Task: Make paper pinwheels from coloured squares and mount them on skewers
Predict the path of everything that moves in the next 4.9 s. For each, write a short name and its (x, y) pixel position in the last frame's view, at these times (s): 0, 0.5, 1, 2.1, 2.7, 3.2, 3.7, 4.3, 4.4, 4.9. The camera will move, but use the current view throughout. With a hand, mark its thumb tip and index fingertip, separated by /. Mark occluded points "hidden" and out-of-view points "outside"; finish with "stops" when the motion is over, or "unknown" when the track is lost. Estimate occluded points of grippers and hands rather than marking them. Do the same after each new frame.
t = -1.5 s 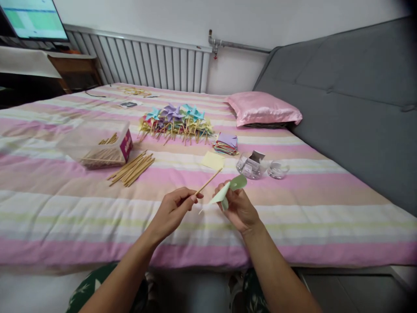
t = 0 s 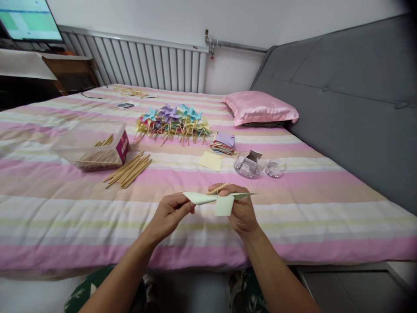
light green paper pinwheel: (218, 199) (218, 199) (218, 199) (218, 195) (220, 194) (220, 190) (222, 185) (221, 179) (222, 177) (217, 174)
left hand: (195, 203)/(195, 213) (195, 204)/(194, 213) (195, 203)/(194, 214) (197, 205)/(201, 207) (198, 205)/(196, 216) (201, 203)/(199, 216) (204, 204)/(203, 217) (208, 203)/(213, 203) (207, 205)/(211, 207) (205, 208)/(207, 215)
right hand: (219, 199)/(220, 195) (218, 199)/(220, 195) (220, 200)/(221, 196) (218, 197)/(222, 189) (218, 194)/(221, 187) (220, 191)/(223, 184) (221, 189)/(224, 181) (222, 180)/(227, 173) (223, 179)/(227, 172) (227, 177)/(222, 177)

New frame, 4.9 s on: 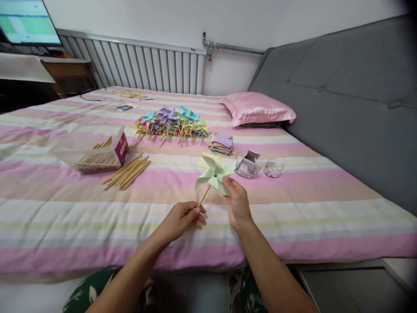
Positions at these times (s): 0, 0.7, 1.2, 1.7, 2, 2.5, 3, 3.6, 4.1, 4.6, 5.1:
light green paper pinwheel: (215, 175) (222, 180) (211, 169) (210, 168) (212, 170) (212, 172) (217, 172) (219, 173) (220, 174) (219, 176) (217, 176)
wooden skewer: (205, 195) (209, 200) (201, 190) (201, 189) (202, 190) (203, 180) (208, 184) stops
left hand: (203, 208)/(205, 215) (205, 213)/(209, 219) (202, 204)/(204, 208) (200, 203)/(203, 206) (201, 204)/(205, 208) (194, 201)/(197, 201) (194, 202)/(196, 201) (196, 203)/(198, 204) (197, 204)/(199, 204) (198, 204)/(200, 204) (193, 202)/(195, 202)
right hand: (224, 177)/(219, 177) (220, 180)/(222, 180) (224, 177)/(220, 176) (222, 181)/(221, 187) (226, 180)/(226, 187) (227, 178)/(226, 177) (226, 179)/(233, 170) (225, 178)/(230, 172) (222, 180)/(234, 170) (217, 182)/(226, 175) (236, 174)/(233, 178)

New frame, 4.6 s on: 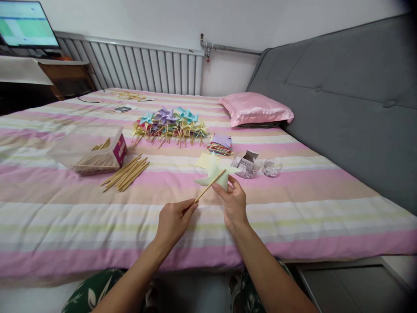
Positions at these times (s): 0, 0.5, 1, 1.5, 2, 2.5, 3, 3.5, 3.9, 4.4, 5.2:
light green paper pinwheel: (217, 177) (215, 177) (215, 173) (212, 168) (208, 165) (214, 173) (222, 177) (223, 178) (223, 178) (208, 169) (206, 167)
wooden skewer: (210, 186) (207, 185) (206, 183) (202, 180) (196, 185) (203, 191) (208, 196) (208, 197) (208, 197) (200, 188) (200, 187)
left hand: (197, 205)/(199, 204) (191, 203)/(193, 203) (191, 203)/(194, 201) (191, 201)/(193, 199) (192, 200)/(195, 198) (198, 203)/(202, 209) (202, 208)/(206, 213) (202, 209)/(206, 214) (202, 209)/(206, 215) (198, 202)/(202, 206) (198, 201)/(202, 205)
right hand: (215, 183)/(225, 175) (234, 174)/(231, 179) (229, 179)/(230, 182) (217, 184)/(218, 188) (210, 185)/(208, 188) (228, 177)/(226, 174) (221, 179)/(221, 178) stops

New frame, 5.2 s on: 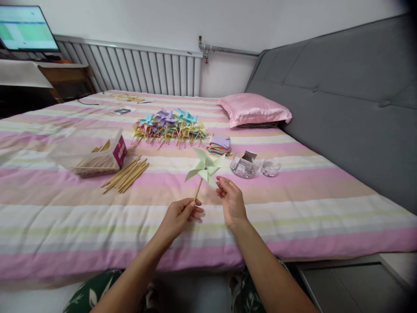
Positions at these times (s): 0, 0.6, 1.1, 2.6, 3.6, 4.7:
light green paper pinwheel: (205, 168) (206, 170) (216, 167) (208, 160) (207, 161) (211, 160)
wooden skewer: (199, 188) (203, 187) (207, 191) (202, 183) (202, 178) (205, 178)
left hand: (197, 201)/(201, 205) (204, 206)/(206, 214) (202, 211)/(202, 210) (201, 208)/(198, 209) (199, 205)/(201, 204) (199, 206)/(201, 205)
right hand: (222, 179)/(218, 179) (197, 194)/(195, 198) (203, 188)/(201, 191) (196, 196)/(197, 193) (205, 187)/(206, 183) (215, 183)/(214, 187)

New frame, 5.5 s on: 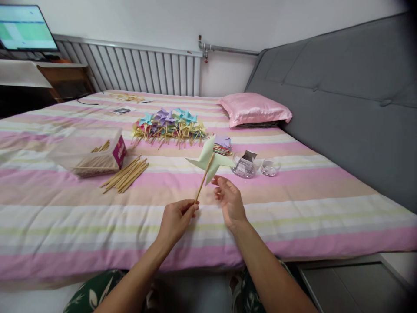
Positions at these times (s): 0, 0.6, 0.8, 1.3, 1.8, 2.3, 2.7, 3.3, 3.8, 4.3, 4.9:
light green paper pinwheel: (211, 160) (216, 165) (216, 164) (215, 162) (213, 162) (213, 162) (213, 162) (221, 169) (215, 168) (215, 165) (213, 164)
wooden skewer: (205, 178) (208, 183) (208, 182) (207, 180) (207, 180) (207, 180) (206, 180) (206, 192) stops
left hand: (198, 206)/(200, 205) (195, 206)/(200, 209) (195, 206)/(200, 208) (196, 206)/(200, 206) (196, 206)/(199, 206) (197, 206)/(200, 205) (197, 206)/(199, 206) (200, 209)/(196, 213) (203, 207)/(203, 208) (202, 212)/(205, 213) (202, 213)/(202, 223)
right hand: (220, 179)/(216, 178) (232, 175)/(232, 177) (230, 176)/(231, 178) (223, 179)/(223, 182) (217, 183)/(218, 185) (216, 183)/(216, 186) (215, 183)/(215, 180) (202, 192)/(202, 193) (200, 192)/(199, 192) (203, 189)/(202, 188) (202, 190)/(201, 188)

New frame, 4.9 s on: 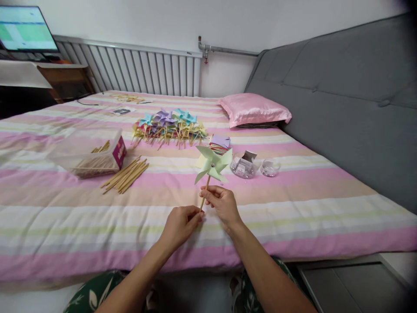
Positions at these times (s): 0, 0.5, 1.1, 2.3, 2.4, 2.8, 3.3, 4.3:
light green paper pinwheel: (213, 164) (213, 164) (214, 164) (204, 160) (197, 164) (186, 171) (195, 165) (191, 153)
wooden skewer: (206, 190) (205, 189) (206, 189) (201, 189) (198, 192) (190, 199) (195, 192) (191, 181)
left hand: (202, 213)/(202, 224) (201, 211)/(202, 223) (201, 212)/(201, 224) (194, 201)/(190, 196) (187, 195)/(183, 191) (179, 191)/(178, 194) (185, 194)/(183, 195) (194, 202)/(194, 204)
right hand: (202, 190)/(201, 188) (203, 189)/(203, 186) (225, 179)/(218, 189) (198, 194)/(195, 193) (194, 198)/(192, 198) (187, 206)/(186, 206) (192, 199)/(190, 200) (193, 200)/(191, 199)

